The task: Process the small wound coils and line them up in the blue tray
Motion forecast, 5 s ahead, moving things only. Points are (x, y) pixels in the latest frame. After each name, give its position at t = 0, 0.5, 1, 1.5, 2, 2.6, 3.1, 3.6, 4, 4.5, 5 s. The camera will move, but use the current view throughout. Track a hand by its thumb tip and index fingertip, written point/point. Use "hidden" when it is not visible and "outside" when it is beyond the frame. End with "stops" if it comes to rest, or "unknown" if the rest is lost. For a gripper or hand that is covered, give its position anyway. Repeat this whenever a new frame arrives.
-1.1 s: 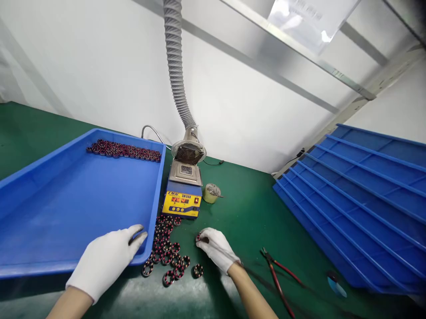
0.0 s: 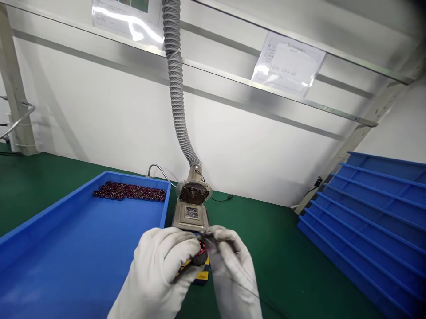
small black ring coil with red windings: (199, 253) (196, 248) (190, 246) (189, 248) (187, 251) (194, 244) (197, 246) (192, 247) (190, 243) (180, 253) (183, 252)
left hand: (192, 258)/(197, 248) (182, 250)/(191, 243) (168, 234)/(174, 236) (184, 248)/(186, 247) (171, 236)/(172, 237) (188, 260)/(194, 233) (191, 250)/(193, 232) (180, 244)/(185, 241) (187, 251)/(186, 233) (175, 246)/(172, 230) (178, 254)/(183, 244)
right hand: (219, 242)/(217, 239) (178, 263)/(190, 233) (196, 244)/(195, 232) (190, 251)/(189, 234) (195, 249)/(191, 236) (202, 238)/(194, 234) (209, 240)/(198, 236) (201, 237)/(192, 242) (199, 236)/(192, 234) (187, 250)/(182, 243) (189, 249)/(190, 238)

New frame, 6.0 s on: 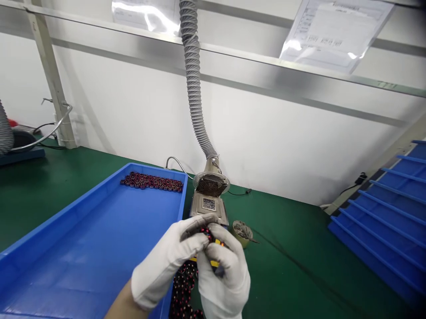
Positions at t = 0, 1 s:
small black ring coil with red windings: (207, 235) (206, 244)
left hand: (211, 232)/(216, 217) (199, 224)/(195, 214)

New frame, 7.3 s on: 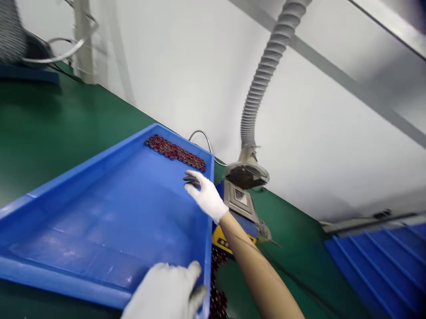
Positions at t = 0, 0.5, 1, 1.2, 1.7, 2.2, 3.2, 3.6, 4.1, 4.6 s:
small black ring coil with red windings: hidden (230, 271) (351, 287) (349, 295) (341, 289) (343, 278) (346, 281) (343, 286) (337, 286) (334, 283)
left hand: (202, 300)/(199, 291) (177, 280)/(189, 267) (314, 281)/(348, 268) (315, 287)/(343, 280) (320, 285)/(337, 281) (321, 278)/(338, 276) (328, 272)/(341, 276) (333, 291)/(356, 274) (335, 289)/(350, 282) (323, 280)/(348, 282)
right hand: (187, 186)/(185, 174) (232, 278)/(227, 273) (356, 296)/(371, 282) outside/(376, 300) (382, 293)/(366, 276) (343, 284)/(327, 256) (355, 291)/(337, 265) (361, 285)/(346, 270) (350, 288)/(319, 259) (346, 286)/(322, 257)

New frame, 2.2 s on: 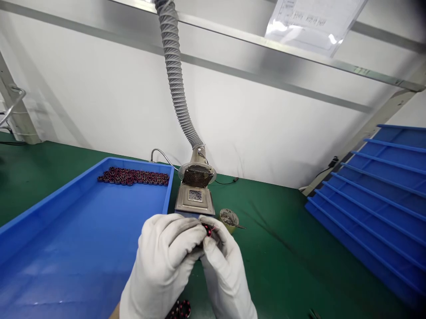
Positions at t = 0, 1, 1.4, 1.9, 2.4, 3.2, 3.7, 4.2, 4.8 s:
small black ring coil with red windings: (208, 233) (201, 235) (203, 239) (195, 241) (196, 240) (198, 240) (206, 235) (200, 241) (191, 242)
left hand: (195, 240)/(202, 233) (191, 233)/(195, 233) (202, 247)/(209, 226) (193, 244)/(195, 234) (190, 241)/(197, 235) (174, 229)/(176, 220) (179, 231)/(178, 214) (189, 225)/(188, 213) (191, 228)/(188, 222)
right hand: (202, 238)/(202, 221) (201, 240)/(202, 224) (214, 233)/(209, 226) (203, 239)/(195, 226) (202, 238)/(199, 223) (207, 243)/(198, 226) (200, 244)/(211, 235) (198, 249)/(200, 250) (195, 254)/(192, 252)

